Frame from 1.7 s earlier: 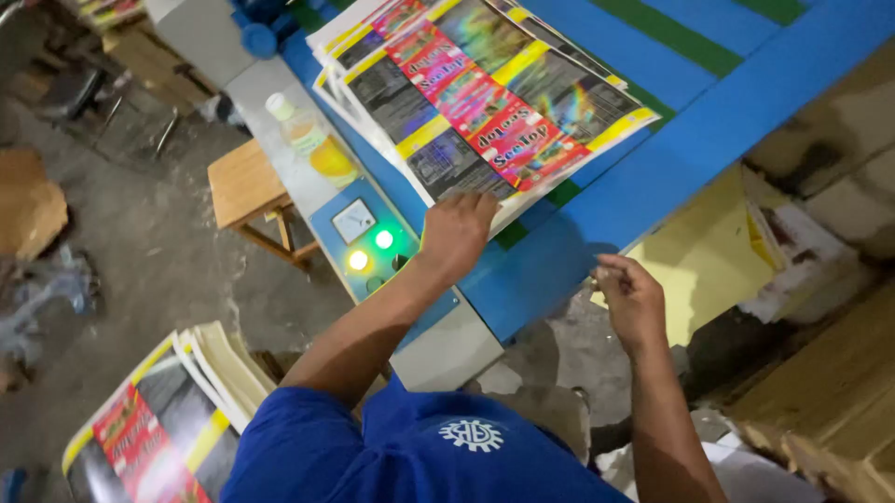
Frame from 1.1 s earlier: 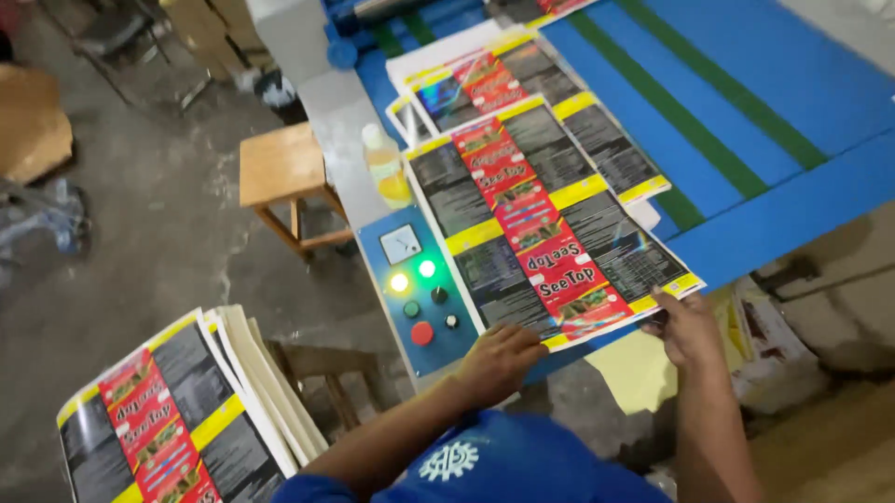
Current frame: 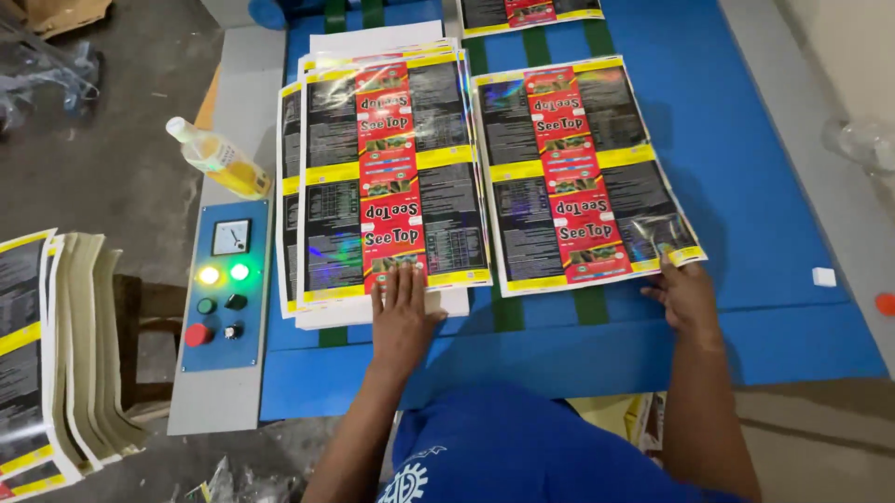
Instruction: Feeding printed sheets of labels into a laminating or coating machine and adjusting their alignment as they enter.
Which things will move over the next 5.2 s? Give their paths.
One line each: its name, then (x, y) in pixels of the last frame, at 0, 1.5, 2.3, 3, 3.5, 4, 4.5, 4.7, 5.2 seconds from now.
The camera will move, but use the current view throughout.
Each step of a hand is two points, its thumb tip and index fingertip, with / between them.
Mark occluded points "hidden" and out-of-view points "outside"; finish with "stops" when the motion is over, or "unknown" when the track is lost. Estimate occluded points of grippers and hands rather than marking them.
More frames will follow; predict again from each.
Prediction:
red and black printed label sheet: (571, 165) (537, 74) stops
red and black printed label sheet: (387, 165) (387, 165) (383, 198) (415, 221) (433, 212) (432, 209) (452, 188) (453, 181) (447, 180)
left hand: (447, 318)/(416, 268) (435, 321)/(419, 295) (420, 301)/(419, 293) (489, 331)/(489, 318) (472, 337)/(471, 314) (474, 340)/(472, 312) (445, 344)/(437, 315) (411, 350)/(402, 325) (323, 375)/(329, 394)
right hand: (666, 257)/(663, 252) (620, 209)/(612, 215) (572, 278)/(563, 269) (538, 285)/(526, 288) (564, 261)/(551, 266) (546, 276)/(540, 273) (561, 258)/(557, 251) (566, 255)/(562, 245) (566, 251)/(565, 245)

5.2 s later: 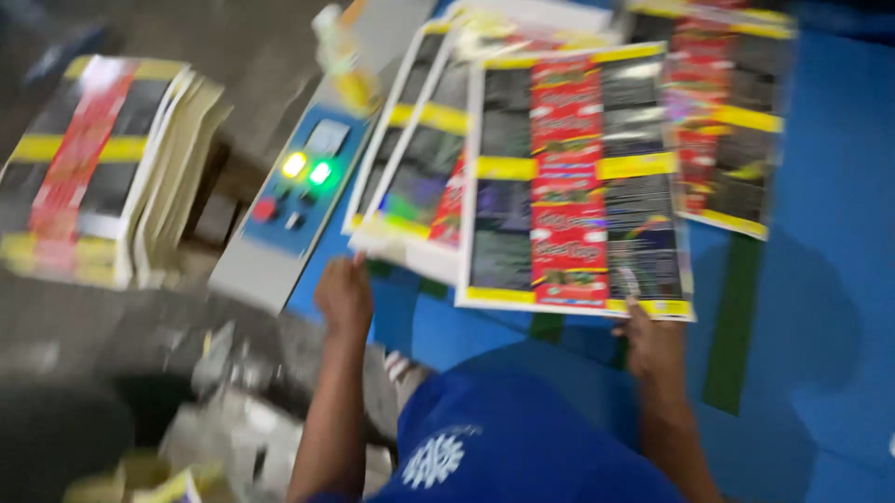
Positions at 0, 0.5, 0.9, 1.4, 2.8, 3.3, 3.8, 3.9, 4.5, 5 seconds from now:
red and black printed label sheet: (569, 170) (599, 177) (605, 196) (665, 261) (665, 288) (669, 284) (669, 285) (670, 282) (670, 279) (666, 273)
black and silver control knob: (294, 221) (305, 200) (299, 219) (298, 213) stops
left hand: (358, 254)/(352, 273) (313, 202)/(287, 201) (315, 217)/(295, 217) (313, 211)/(294, 209) stops
right hand: (632, 304)/(634, 297) (659, 319)/(673, 300) (677, 344)/(679, 337) (719, 430)/(729, 419) (719, 460)/(728, 451) (724, 453)/(733, 443) (724, 452)/(731, 443) (724, 450)/(730, 441) (723, 445)/(728, 436) (726, 438)/(723, 430)

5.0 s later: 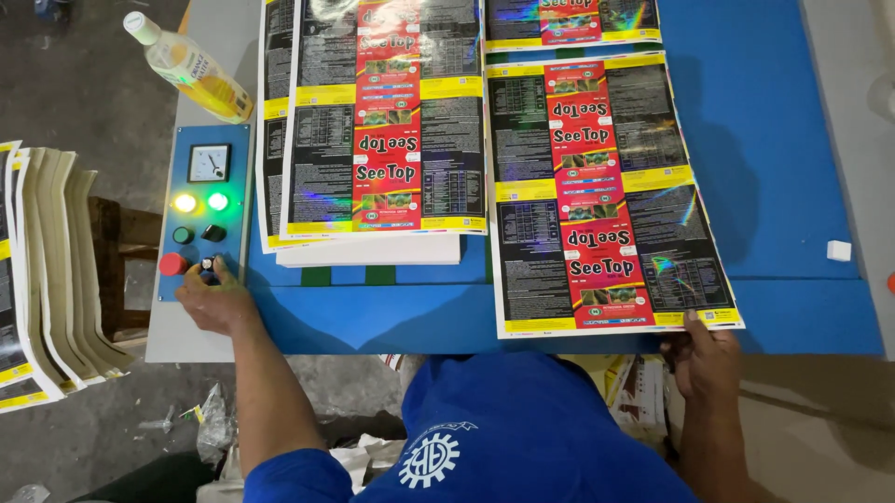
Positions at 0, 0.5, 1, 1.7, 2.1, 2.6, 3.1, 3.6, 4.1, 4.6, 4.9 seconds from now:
red and black printed label sheet: (589, 184) (601, 183) (600, 172) (606, 159) (597, 156) (595, 153) (594, 139) (637, 123) (646, 95) (680, 51) (680, 51)
right hand: (691, 312)/(686, 306) (693, 308)/(687, 299) (679, 289)/(673, 285) (678, 276)/(670, 274) (680, 276)/(672, 274) (681, 271)/(667, 273) (675, 272)/(661, 284) (612, 263)/(623, 240) (604, 264)/(616, 243) stops

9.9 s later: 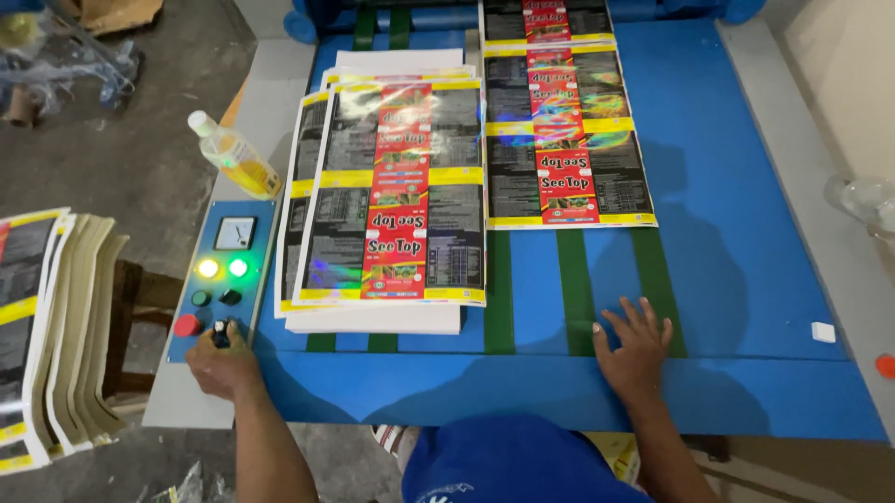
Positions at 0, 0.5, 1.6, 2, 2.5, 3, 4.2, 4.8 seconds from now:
red and black printed label sheet: (401, 177) (401, 177) (401, 177) (404, 181) (418, 200) (470, 222) (599, 245) (596, 241)
left hand: (236, 326)/(215, 335) (233, 327)/(214, 336) (433, 313)/(399, 273) (400, 289)/(403, 278) (452, 305)/(454, 293) (495, 358)/(491, 333) (221, 315)/(205, 327) (230, 314)/(211, 322)
right hand: (598, 327)/(606, 314) (595, 329)/(604, 317) (605, 332)/(608, 319) (593, 346)/(595, 332) (544, 343)/(540, 318) (575, 336)/(571, 324) (686, 385)/(685, 375) (681, 378)/(680, 367)

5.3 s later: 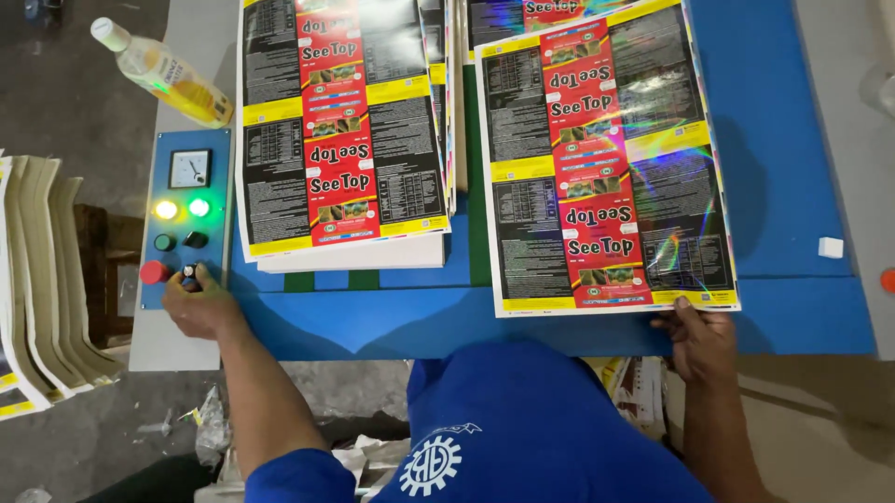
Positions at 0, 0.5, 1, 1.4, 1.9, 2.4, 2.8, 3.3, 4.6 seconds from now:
red and black printed label sheet: (590, 158) (586, 165) (584, 162) (583, 159) (582, 161) (583, 162) (583, 161) (584, 160) (566, 140)
right hand: (681, 300)/(680, 292) (682, 307)/(679, 298) (682, 303)/(679, 293) (681, 301)/(677, 293) (682, 298)/(677, 288) (683, 297)/(679, 289) (683, 296)/(676, 292) (680, 297)/(674, 289) (652, 263)/(645, 262)

